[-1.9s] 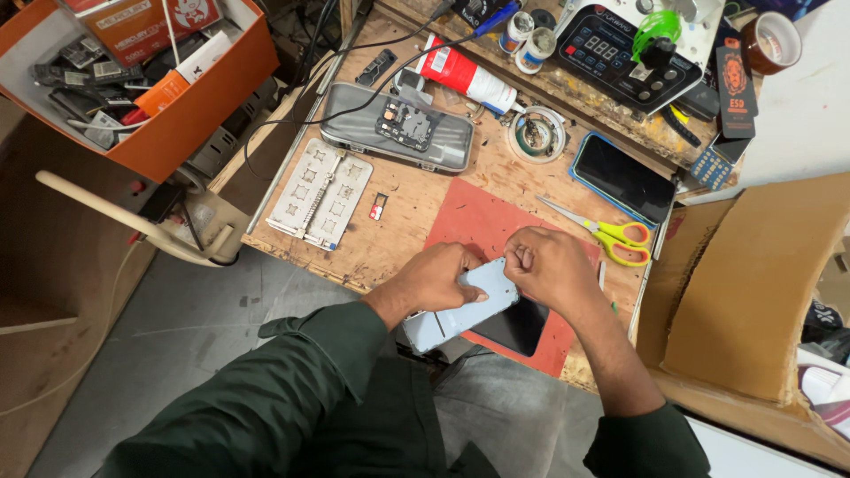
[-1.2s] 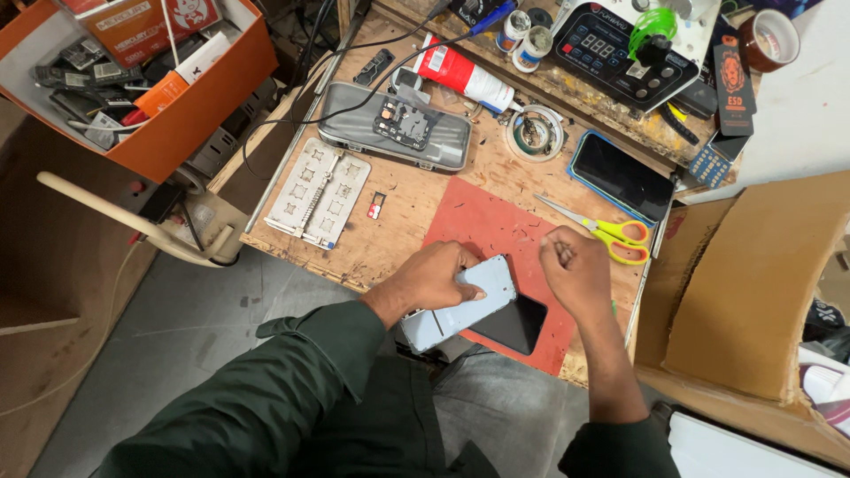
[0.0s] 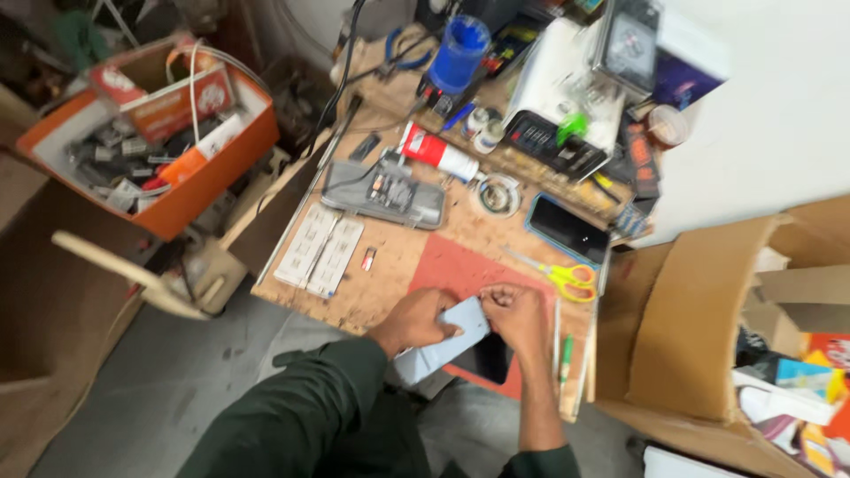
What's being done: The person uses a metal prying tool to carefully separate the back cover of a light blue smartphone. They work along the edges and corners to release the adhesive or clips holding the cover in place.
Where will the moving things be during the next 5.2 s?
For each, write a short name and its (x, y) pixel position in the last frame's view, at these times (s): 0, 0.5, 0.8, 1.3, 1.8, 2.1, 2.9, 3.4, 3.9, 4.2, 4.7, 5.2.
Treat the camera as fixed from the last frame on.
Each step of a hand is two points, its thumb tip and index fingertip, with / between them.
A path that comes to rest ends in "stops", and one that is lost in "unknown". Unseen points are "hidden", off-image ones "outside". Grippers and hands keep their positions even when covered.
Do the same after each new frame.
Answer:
light blue smartphone: (442, 341) (428, 353) (428, 350) (433, 338) (442, 332) stops
left hand: (458, 335)/(456, 320) (444, 347)/(441, 332) (444, 348)/(445, 332) (451, 333)/(446, 319) (459, 328)/(454, 311) (461, 325)/(459, 310) stops
right hand: (485, 297)/(482, 296) (467, 318)/(463, 312) (469, 318)/(471, 317) (475, 300)/(477, 294) (492, 284)/(494, 279) (485, 289)/(487, 287) (486, 287)/(490, 281) (511, 279)/(508, 293) (493, 295)/(498, 291) (493, 290)/(497, 285) (490, 292)/(489, 282) (493, 290)/(496, 287)

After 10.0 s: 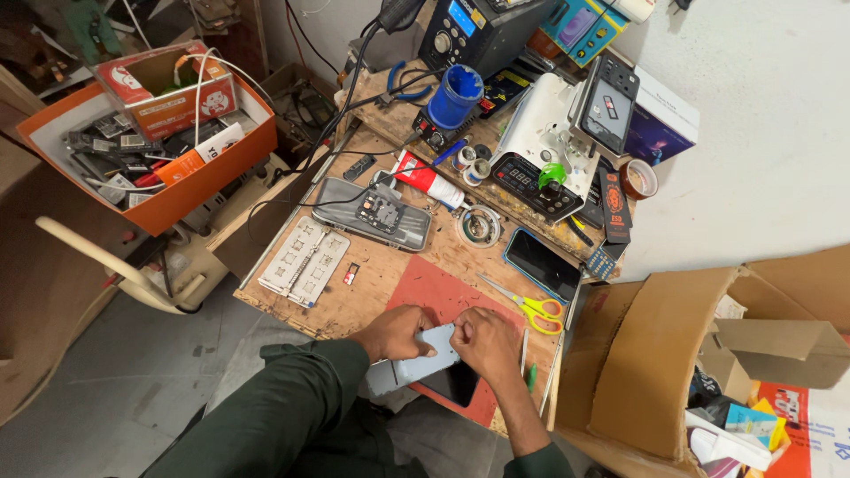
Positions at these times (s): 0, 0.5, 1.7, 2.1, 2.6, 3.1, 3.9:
light blue smartphone: (413, 358) (414, 359) (416, 358) (418, 361) (431, 367) (426, 366) (424, 367)
left hand: (429, 356)/(429, 341) (428, 355)/(430, 341) (433, 354)/(433, 340) (436, 355)/(437, 341) (455, 340)/(452, 325) (444, 339)/(446, 336) (446, 340)/(424, 339)
right hand: (461, 330)/(463, 325) (481, 324)/(484, 322) (462, 338)/(459, 339) (457, 335)/(454, 336) (454, 323)/(449, 312) (449, 323)/(443, 316) (447, 322)/(442, 317)

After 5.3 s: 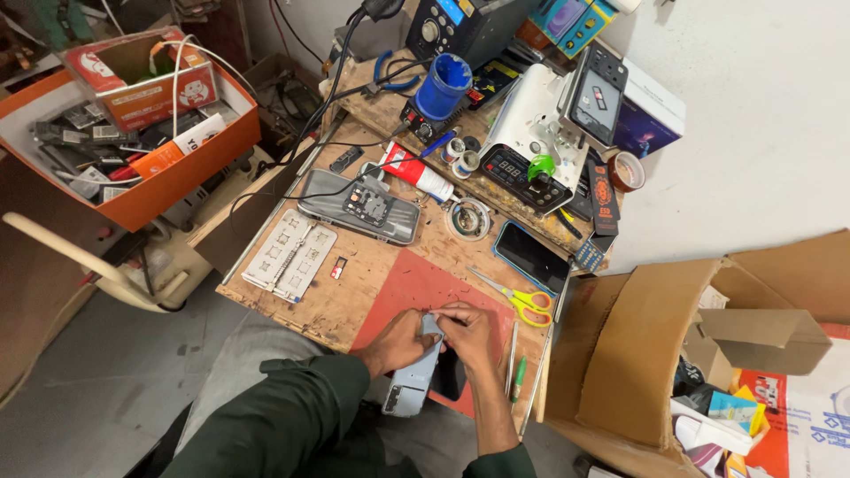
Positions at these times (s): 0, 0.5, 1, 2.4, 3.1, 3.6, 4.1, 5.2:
left hand: (435, 337)/(425, 337) (437, 335)/(441, 332) (435, 336)/(439, 335) (437, 333)/(437, 332) (436, 334)/(415, 337) (435, 332)/(436, 328) (434, 335)/(421, 326) (437, 336)/(436, 323)
right hand: (437, 317)/(432, 314) (444, 322)/(443, 312) (443, 320)/(445, 314) (449, 325)/(448, 322) (454, 329)/(456, 327) (448, 327)/(445, 327) (451, 328)/(451, 328) (451, 324)/(453, 321)

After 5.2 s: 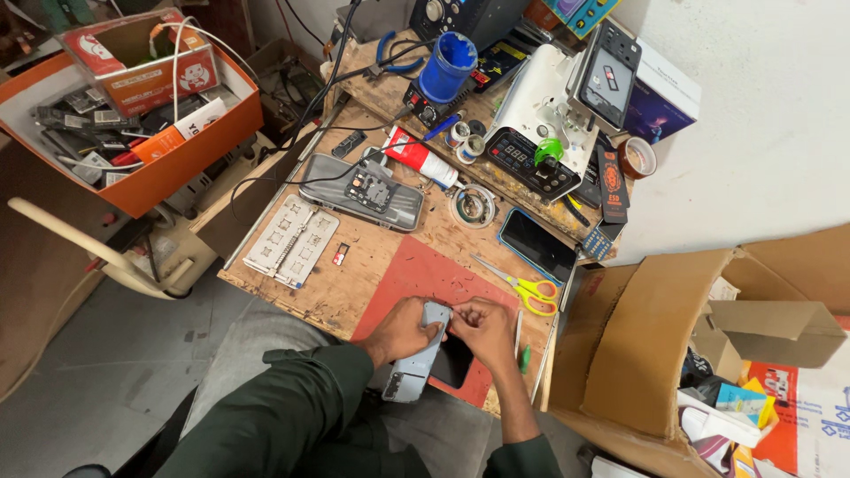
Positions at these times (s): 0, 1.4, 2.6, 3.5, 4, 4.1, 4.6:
light blue smartphone: (417, 352) (440, 341) (480, 315) stops
left hand: (439, 327)/(438, 314) (430, 315)/(431, 297) (421, 337)/(417, 337) (425, 337)/(426, 332) (428, 343)/(422, 342) (428, 340)/(422, 339) (427, 336)/(428, 335)
right hand: (454, 316)/(456, 312) (449, 349)/(456, 318) (440, 342)/(446, 340) stops

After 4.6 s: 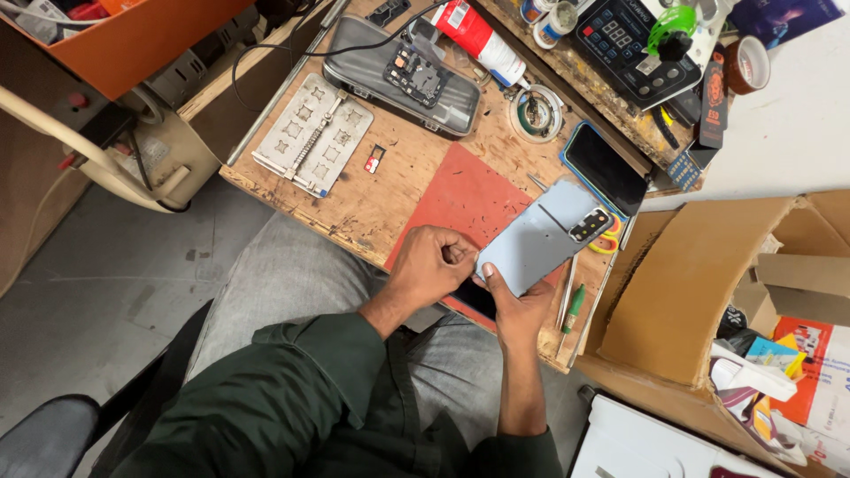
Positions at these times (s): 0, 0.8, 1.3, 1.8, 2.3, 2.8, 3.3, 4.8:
light blue smartphone: (543, 240) (549, 239) (546, 240) (546, 240) (552, 243) (551, 261) (552, 258) (520, 232)
left hand: (475, 256)/(474, 256) (472, 252)/(471, 254) (471, 268)/(462, 269) (471, 267)/(459, 263) (469, 255)/(461, 257) (472, 270)/(461, 271) (471, 259)/(464, 260) (492, 253)/(498, 232)
right hand: (490, 265)/(494, 260) (496, 263)/(501, 253) (492, 267)/(497, 262) (489, 269)/(496, 266) (498, 261)/(510, 250) (491, 268)/(506, 260) (498, 266)/(507, 257) (500, 276)/(520, 252)

